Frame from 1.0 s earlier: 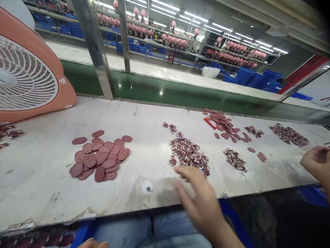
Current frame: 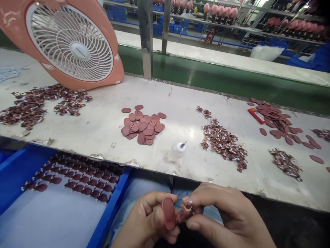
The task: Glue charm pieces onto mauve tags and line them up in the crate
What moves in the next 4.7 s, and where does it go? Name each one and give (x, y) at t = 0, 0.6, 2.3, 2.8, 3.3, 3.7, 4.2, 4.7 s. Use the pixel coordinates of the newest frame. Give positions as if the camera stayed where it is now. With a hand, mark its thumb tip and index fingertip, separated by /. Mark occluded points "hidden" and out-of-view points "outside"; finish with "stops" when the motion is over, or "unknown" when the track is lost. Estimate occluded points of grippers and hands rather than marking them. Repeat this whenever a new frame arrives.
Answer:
mauve oval tag: (169, 213) (163, 212) hidden (157, 209) (158, 208) (154, 201) (146, 197) (145, 192)
small brown figure charm: (185, 210) (166, 210) hidden hidden hidden (149, 206) (136, 200) (132, 198)
right hand: (187, 221)/(187, 210) (173, 220)/(172, 215) unknown

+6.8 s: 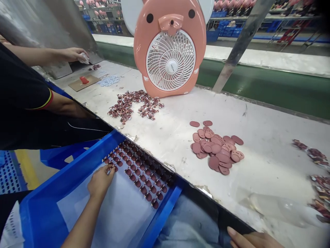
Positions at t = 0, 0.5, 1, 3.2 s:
small brown figure charm: (109, 170) (112, 170) (116, 169) (116, 169)
left hand: (115, 169)/(111, 167) (115, 164)/(110, 162) (216, 169)/(214, 158) outside

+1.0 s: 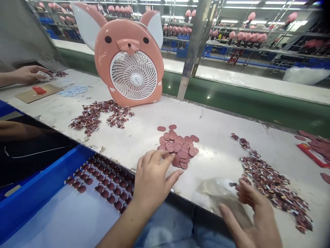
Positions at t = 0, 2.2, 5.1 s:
clear glue bottle: (220, 189) hidden (220, 172)
left hand: (176, 167)/(174, 157) outside/(201, 226) unknown

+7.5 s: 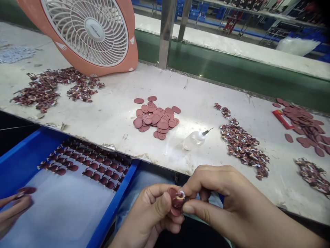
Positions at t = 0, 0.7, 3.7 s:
mauve oval tag: (174, 201) (174, 199) (169, 208)
small brown figure charm: (179, 198) (179, 201) (175, 222)
left hand: (172, 192)/(180, 201) (172, 188)/(179, 201) (166, 208)/(176, 199)
right hand: (185, 206)/(184, 211) (191, 203)/(186, 212) (186, 220)/(173, 218)

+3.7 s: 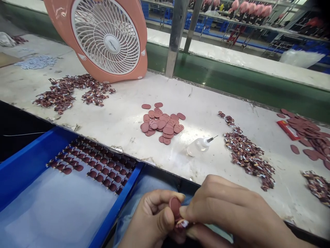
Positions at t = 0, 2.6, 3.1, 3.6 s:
mauve oval tag: (176, 209) (72, 177) (71, 177) hidden
small brown figure charm: (181, 223) (63, 181) (62, 181) hidden
left hand: (173, 209)/(181, 202) (70, 178)/(66, 177) (70, 177)/(65, 177) (88, 153)/(78, 145)

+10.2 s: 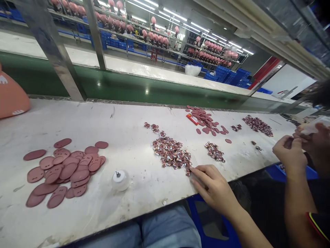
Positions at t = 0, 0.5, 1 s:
small brown figure charm: (189, 170) (187, 203) outside
right hand: (196, 179)/(191, 170) (191, 206)/(185, 200) outside

